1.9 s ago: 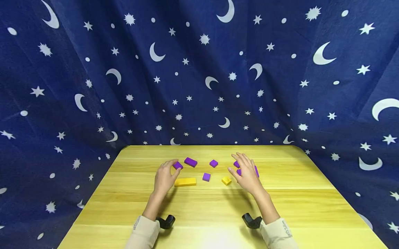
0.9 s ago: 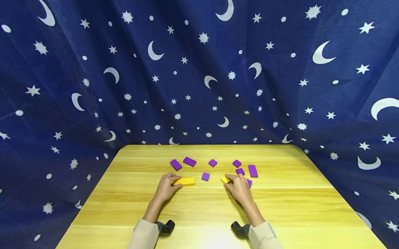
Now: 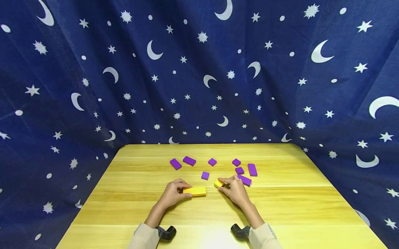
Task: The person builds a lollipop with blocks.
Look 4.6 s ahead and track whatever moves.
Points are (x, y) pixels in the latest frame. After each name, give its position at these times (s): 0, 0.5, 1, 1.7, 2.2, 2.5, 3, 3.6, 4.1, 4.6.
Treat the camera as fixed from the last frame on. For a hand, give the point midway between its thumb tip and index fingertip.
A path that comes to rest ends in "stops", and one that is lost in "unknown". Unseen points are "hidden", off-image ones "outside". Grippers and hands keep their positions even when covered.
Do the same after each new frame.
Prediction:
long yellow block: (195, 192) (198, 196) (201, 198) (201, 199) (205, 201) (207, 201) (208, 201) (213, 204) stops
left hand: (196, 194) (201, 201) (202, 197) (206, 198) (210, 202) (212, 202) (211, 203) (217, 207) stops

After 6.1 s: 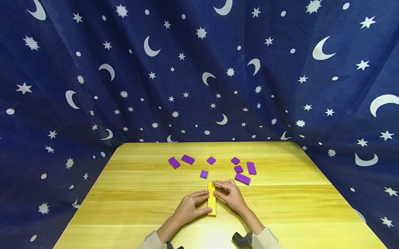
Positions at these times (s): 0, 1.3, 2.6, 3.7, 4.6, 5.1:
purple rectangular block: (174, 163) (175, 163) (190, 183) (189, 185) (200, 180) (210, 180)
left hand: (215, 205) (175, 164) (193, 186) (189, 185) (199, 181) (207, 181)
right hand: (217, 189) (217, 198) stops

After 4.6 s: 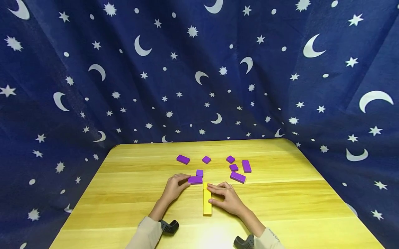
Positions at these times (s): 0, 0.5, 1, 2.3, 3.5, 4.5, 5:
purple rectangular block: (195, 180) (204, 179) stops
left hand: (194, 181) (202, 181) (203, 180) (204, 176) (205, 171) (208, 157) (211, 161)

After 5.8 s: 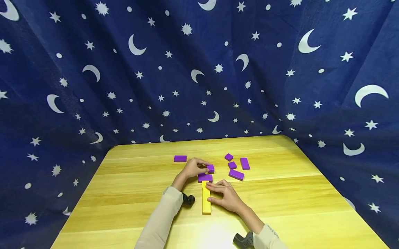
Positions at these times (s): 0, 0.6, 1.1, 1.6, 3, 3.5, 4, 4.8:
purple rectangular block: (180, 158) (180, 158) (180, 158) (181, 159) (188, 171) (190, 171) stops
left hand: (213, 169) (213, 172) (215, 172) (190, 153) (192, 171) stops

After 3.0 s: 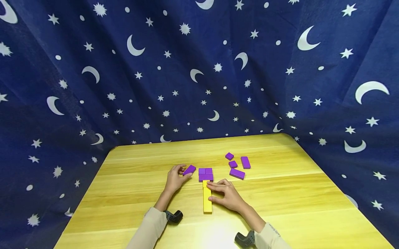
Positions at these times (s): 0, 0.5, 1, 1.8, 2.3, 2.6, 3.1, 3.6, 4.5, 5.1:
right hand: (212, 195) (212, 194) (212, 194) (212, 194) (212, 194) (212, 194) (212, 195) (212, 195) (213, 189) (232, 163)

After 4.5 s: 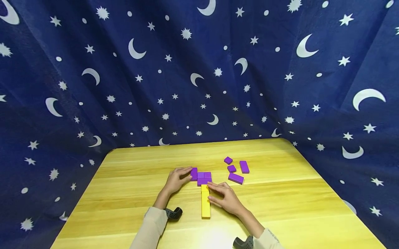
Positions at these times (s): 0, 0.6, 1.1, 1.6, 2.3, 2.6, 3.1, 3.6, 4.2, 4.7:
small purple square block: (231, 169) (231, 169) (232, 168) (232, 169) (225, 166) (210, 163) (201, 167) stops
right hand: (212, 193) (231, 167) (236, 167) (236, 169) (229, 166) (215, 164) (204, 167) (204, 169) (204, 170) (206, 166)

